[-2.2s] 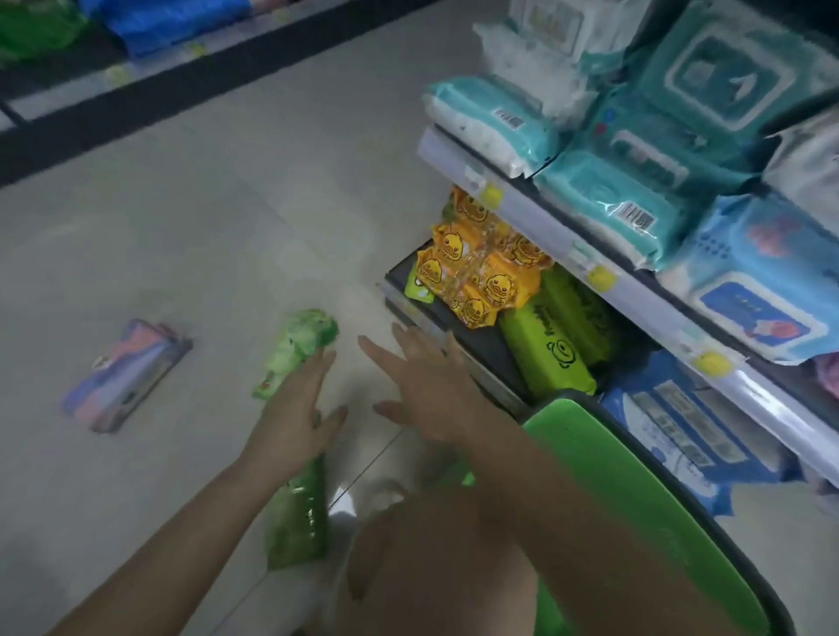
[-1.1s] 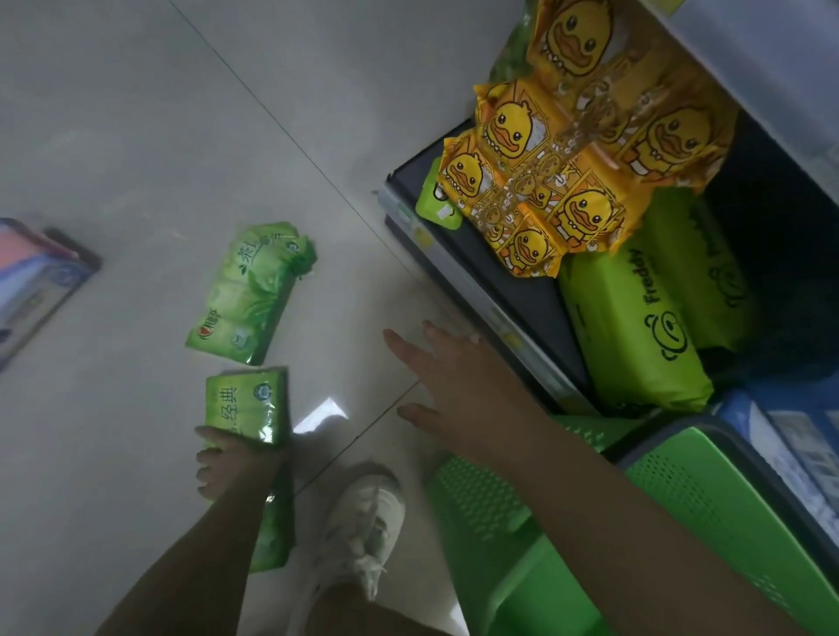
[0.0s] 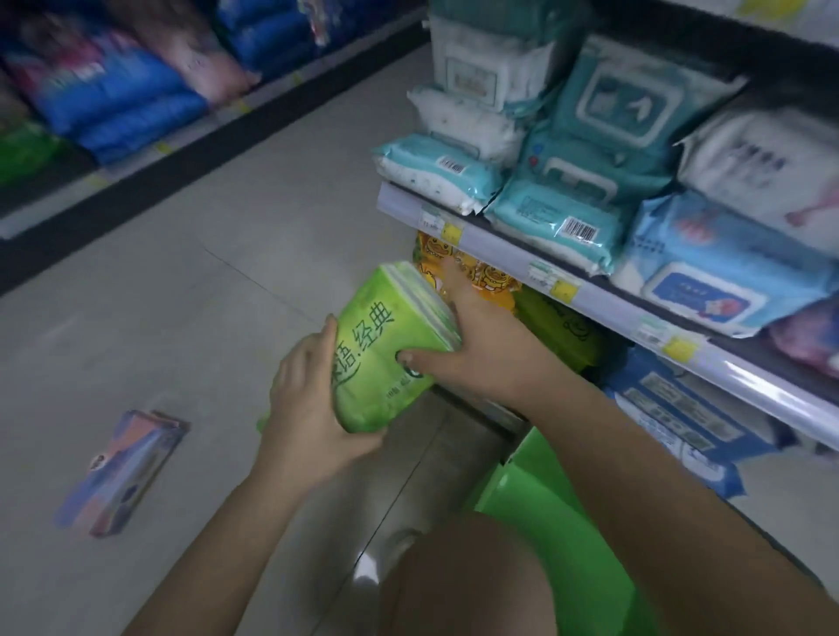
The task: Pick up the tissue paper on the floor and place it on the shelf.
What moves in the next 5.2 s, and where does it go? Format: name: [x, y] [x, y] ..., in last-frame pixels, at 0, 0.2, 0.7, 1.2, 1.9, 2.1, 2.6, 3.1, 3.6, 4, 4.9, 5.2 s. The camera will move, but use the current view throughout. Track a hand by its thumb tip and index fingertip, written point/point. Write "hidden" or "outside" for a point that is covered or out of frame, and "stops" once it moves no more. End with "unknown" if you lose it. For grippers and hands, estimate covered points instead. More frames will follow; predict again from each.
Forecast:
long green tissue pack: [361, 363] [385, 287] outside outside outside outside outside stops
crumpled green tissue pack: [301, 404] [301, 404] [301, 404] [301, 404] [301, 404] [301, 404] [301, 404] [301, 404] [301, 404] [301, 404] [309, 367] [316, 321]
left hand: [387, 429]/[328, 316] [409, 371]/[361, 207] [475, 28]/outside outside outside outside outside [378, 254]/[346, 212] [338, 394]/[310, 371] [313, 419]/[285, 398] [331, 409]/[283, 384] [335, 386]/[279, 344]
right hand: [394, 352]/[432, 250] [445, 271]/[490, 173] outside outside outside outside outside [418, 216]/[403, 139] [364, 373]/[351, 328] [361, 383]/[347, 347] [365, 392]/[348, 353] [365, 351]/[349, 298]

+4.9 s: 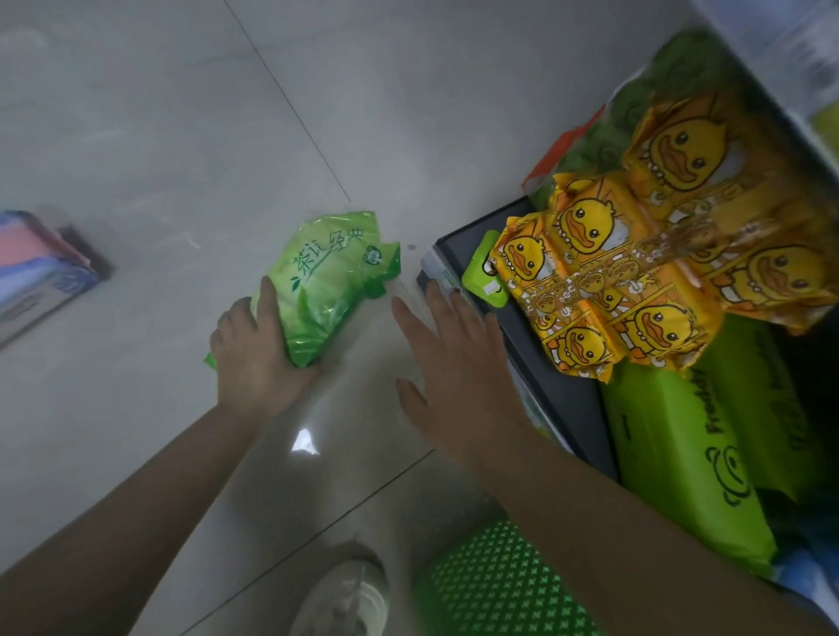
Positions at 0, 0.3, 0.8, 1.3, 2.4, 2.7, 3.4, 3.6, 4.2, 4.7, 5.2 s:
left hand: [324, 358]/[262, 282] [345, 374]/[257, 217] unknown
right hand: [393, 375]/[392, 291] [464, 348]/[493, 174] unknown

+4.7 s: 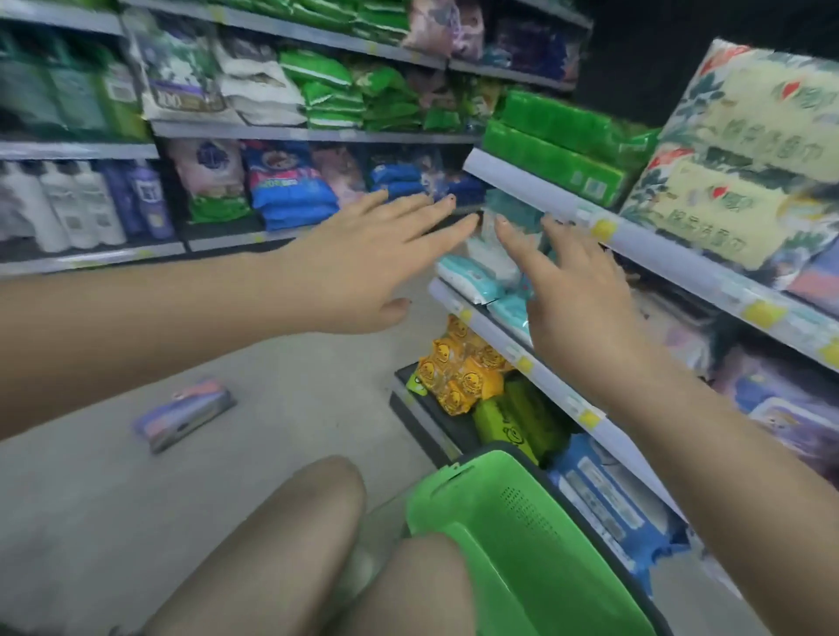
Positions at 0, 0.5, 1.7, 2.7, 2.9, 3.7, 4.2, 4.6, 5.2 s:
pink and blue cotton towel pack: [185, 414] [185, 414] [185, 414] [189, 403] [201, 397] [272, 295] [473, 280] [755, 287] outside
left hand: [416, 298]/[476, 206] [232, 283]/[266, 191] [161, 382]/[165, 342] [185, 425]/[163, 396] [192, 418]/[175, 395] [256, 320]/[250, 271] [432, 305]/[438, 217] [675, 308]/[693, 201] outside
right hand: [542, 297]/[500, 208] [351, 264]/[303, 191] [249, 364]/[237, 326] [253, 396]/[245, 369] [256, 394]/[247, 367] [318, 339]/[320, 249] [521, 354]/[584, 226] [772, 378]/outside outside

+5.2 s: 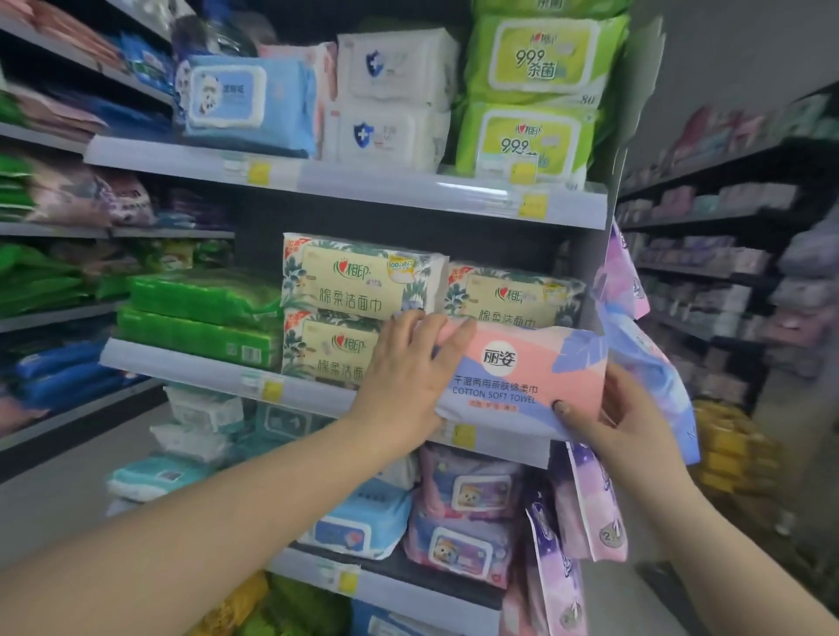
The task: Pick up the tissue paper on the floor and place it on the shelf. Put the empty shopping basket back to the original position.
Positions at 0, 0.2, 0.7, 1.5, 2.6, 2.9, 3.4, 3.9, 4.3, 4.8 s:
pink and blue cotton towel pack: [509, 375] [523, 351] [523, 305] [512, 309] [511, 321] stops
left hand: [438, 418]/[460, 322] [450, 391]/[473, 300] [459, 342]/[484, 265] [499, 371]/[496, 306] outside outside outside outside outside outside
right hand: [555, 407]/[572, 362] [563, 372]/[583, 337] [566, 333]/[599, 276] [520, 370]/[522, 321] outside outside outside outside outside outside

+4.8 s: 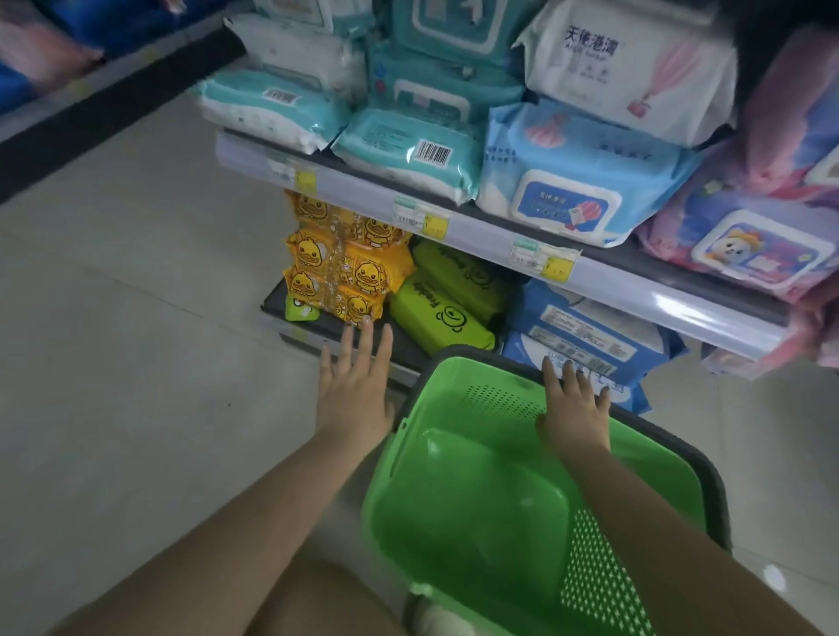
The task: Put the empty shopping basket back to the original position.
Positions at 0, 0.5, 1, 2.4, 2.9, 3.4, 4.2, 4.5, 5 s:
left hand: [388, 387]/[381, 316] [404, 362]/[390, 293] [494, 389]/[499, 359] unknown
right hand: [548, 411]/[553, 348] [534, 371]/[546, 375] [549, 398]/[557, 399] unknown

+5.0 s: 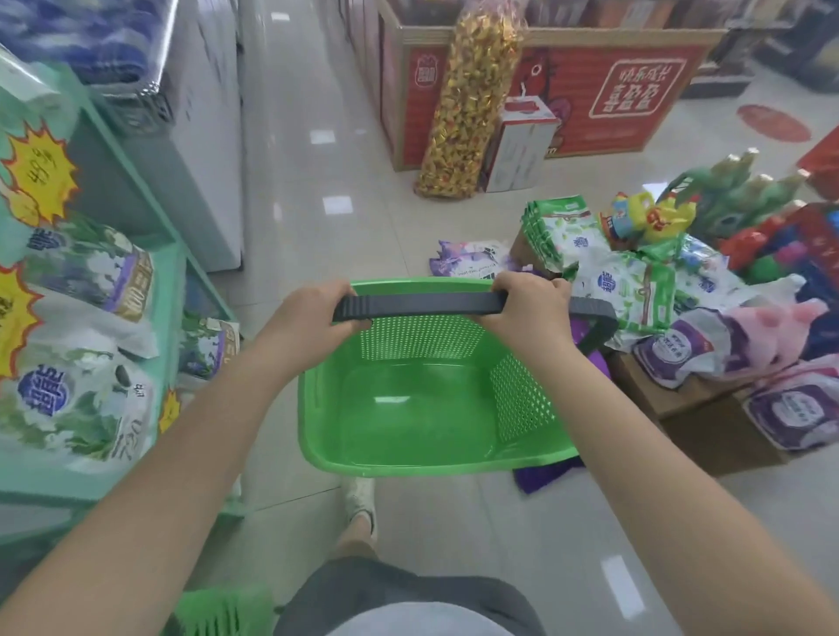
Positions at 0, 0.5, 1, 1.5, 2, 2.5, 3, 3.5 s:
green shopping basket with black handle: [439, 380] [397, 280] [394, 314] [402, 341] [398, 345] [394, 346] [394, 351] [396, 359]
left hand: [366, 317]/[355, 309] [352, 256]/[344, 251] [362, 312]/[355, 309] [373, 345]/[367, 342] [366, 349]/[362, 349] [357, 335]/[357, 327] [357, 339]/[356, 323] [357, 345]/[355, 324]
right hand: [468, 302]/[492, 300] [421, 253]/[439, 250] [410, 305]/[425, 302] [415, 336]/[427, 332] [408, 339]/[418, 334] [403, 328]/[414, 319] [408, 323]/[409, 318] [409, 339]/[407, 321]

